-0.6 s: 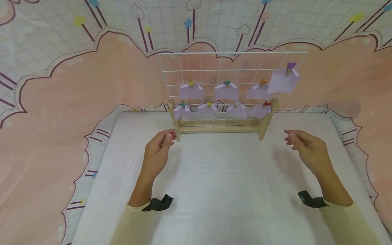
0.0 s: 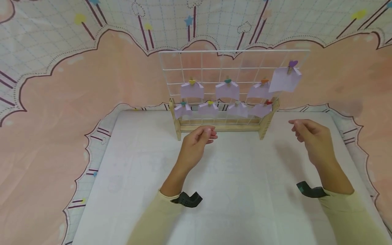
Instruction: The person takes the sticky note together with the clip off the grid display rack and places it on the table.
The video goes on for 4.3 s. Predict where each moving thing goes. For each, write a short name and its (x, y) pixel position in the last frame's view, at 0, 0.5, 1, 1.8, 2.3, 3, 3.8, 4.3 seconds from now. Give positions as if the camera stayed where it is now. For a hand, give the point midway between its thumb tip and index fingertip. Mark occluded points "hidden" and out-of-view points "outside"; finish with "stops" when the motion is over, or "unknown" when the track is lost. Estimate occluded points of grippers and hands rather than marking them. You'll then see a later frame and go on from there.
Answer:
left hand: (210, 130) (237, 123) (256, 113) (268, 92) (266, 89) (268, 90) (267, 91) (267, 94)
right hand: (288, 122) (292, 110) (297, 94) (301, 71) (294, 60) (289, 58) (290, 63) (294, 60)

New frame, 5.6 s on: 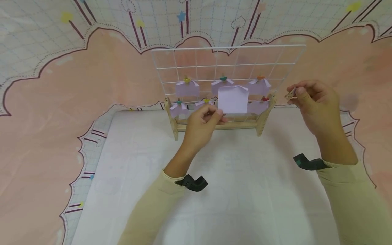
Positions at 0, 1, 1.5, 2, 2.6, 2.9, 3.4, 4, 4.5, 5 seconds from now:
lavender sticky note: (233, 100) (210, 122) (201, 128) (189, 133) (181, 137) (179, 138) (177, 143) (174, 150) (176, 152) (177, 154)
wooden clip with purple heart: (291, 94) (272, 120) (269, 127) (265, 133) (264, 136) (263, 137) (262, 138) (259, 142) (254, 146) (253, 147)
left hand: (218, 113) (195, 129) (188, 133) (177, 139) (170, 144) (168, 144) (165, 149) (163, 154) (164, 156) (166, 157)
right hand: (290, 89) (271, 117) (267, 127) (264, 133) (264, 136) (262, 136) (262, 139) (258, 143) (253, 146) (251, 147)

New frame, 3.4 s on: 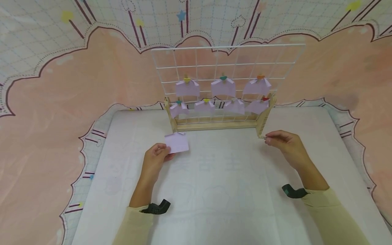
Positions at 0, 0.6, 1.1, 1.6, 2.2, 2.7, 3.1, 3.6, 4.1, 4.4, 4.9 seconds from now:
lavender sticky note: (177, 143) (174, 149) (177, 151) (178, 153) stops
wooden clip with purple heart: (262, 137) (259, 141) (254, 145) stops
left hand: (165, 148) (163, 153) (164, 155) (166, 156) stops
right hand: (262, 138) (258, 142) (253, 145) stops

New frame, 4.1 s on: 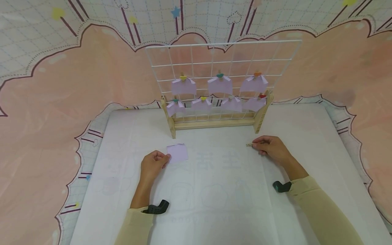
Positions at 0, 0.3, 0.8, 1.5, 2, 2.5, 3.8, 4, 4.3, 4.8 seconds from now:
left hand: (164, 157) (164, 157) (164, 157) (164, 156) (165, 145) (168, 129) (169, 95) (169, 94) (170, 91) (172, 90)
right hand: (249, 144) (249, 144) (250, 143) (250, 142) (244, 137) (233, 126) (194, 96) (191, 91) (185, 84) (177, 74)

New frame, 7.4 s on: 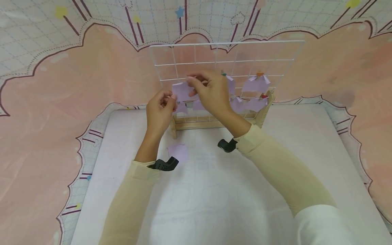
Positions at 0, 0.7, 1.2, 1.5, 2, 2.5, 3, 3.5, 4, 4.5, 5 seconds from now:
lavender sticky note: (184, 92) (185, 102) (182, 111) (182, 118) (183, 128) (183, 136) (182, 142) (181, 149) (182, 153) (182, 157) (181, 157)
wooden clip with yellow heart: (189, 80) (202, 90) (222, 104) (233, 118) (243, 130) (246, 135) (249, 136) (251, 139) (252, 145) (253, 148) (253, 150)
left hand: (172, 96) (171, 108) (168, 117) (169, 123) (170, 134) (171, 142) (169, 148) (169, 155) (169, 159) (171, 163) (170, 163)
right hand: (183, 77) (200, 83) (219, 101) (231, 115) (242, 129) (245, 135) (247, 136) (248, 140) (249, 144) (253, 148) (252, 150)

